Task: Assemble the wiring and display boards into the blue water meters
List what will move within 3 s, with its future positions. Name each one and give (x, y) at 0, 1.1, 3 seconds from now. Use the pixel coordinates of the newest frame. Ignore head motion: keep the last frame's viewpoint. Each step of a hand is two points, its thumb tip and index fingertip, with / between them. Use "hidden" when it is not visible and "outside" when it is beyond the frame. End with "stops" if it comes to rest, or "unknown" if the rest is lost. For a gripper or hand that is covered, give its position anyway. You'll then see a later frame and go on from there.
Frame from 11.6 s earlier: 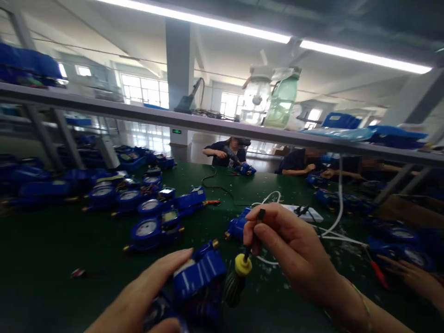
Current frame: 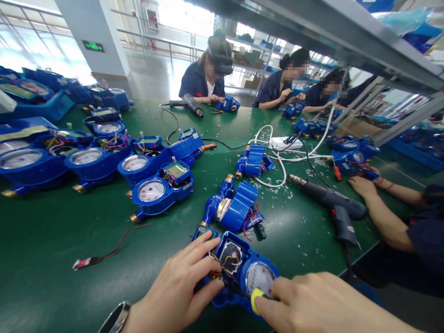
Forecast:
yellow and black screwdriver: (259, 300) (259, 302) (256, 278)
left hand: (219, 280)/(220, 275) (215, 314)/(222, 285) (224, 259)/(225, 223)
right hand: (278, 309)/(270, 312) (266, 307)/(272, 320) (269, 284)/(268, 295)

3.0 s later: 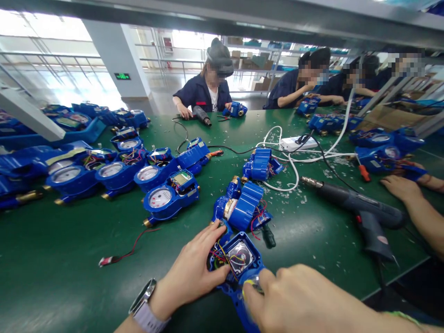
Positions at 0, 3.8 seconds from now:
blue water meter with open wiring compartment: (243, 273) (234, 280)
left hand: (223, 266)/(226, 230) (196, 247)/(202, 277)
right hand: (263, 295)/(261, 307) (252, 301)/(258, 319)

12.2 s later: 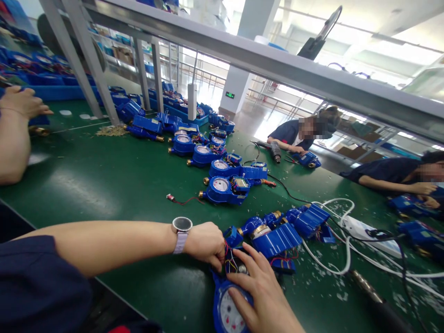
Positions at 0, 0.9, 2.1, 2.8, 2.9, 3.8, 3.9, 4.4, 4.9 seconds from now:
blue water meter with open wiring compartment: (232, 287) (262, 299) (256, 289) (257, 284) (257, 284) (255, 284) (255, 283) (259, 288) (262, 286)
left hand: (220, 272)/(217, 268) (243, 288)/(249, 249) (243, 287)/(250, 247) (244, 288)/(245, 264) (244, 286)/(245, 261) (242, 281)/(245, 257) (242, 282)/(245, 257) (243, 284)/(246, 258) (245, 280)/(247, 262)
right hand: (232, 287)/(224, 275) (272, 283)/(253, 270) (248, 276)/(249, 272) (247, 273)/(253, 272) (247, 274)/(251, 272) (248, 272)/(248, 275) (247, 275)/(249, 276) (244, 277)/(250, 275) (255, 273)/(258, 274)

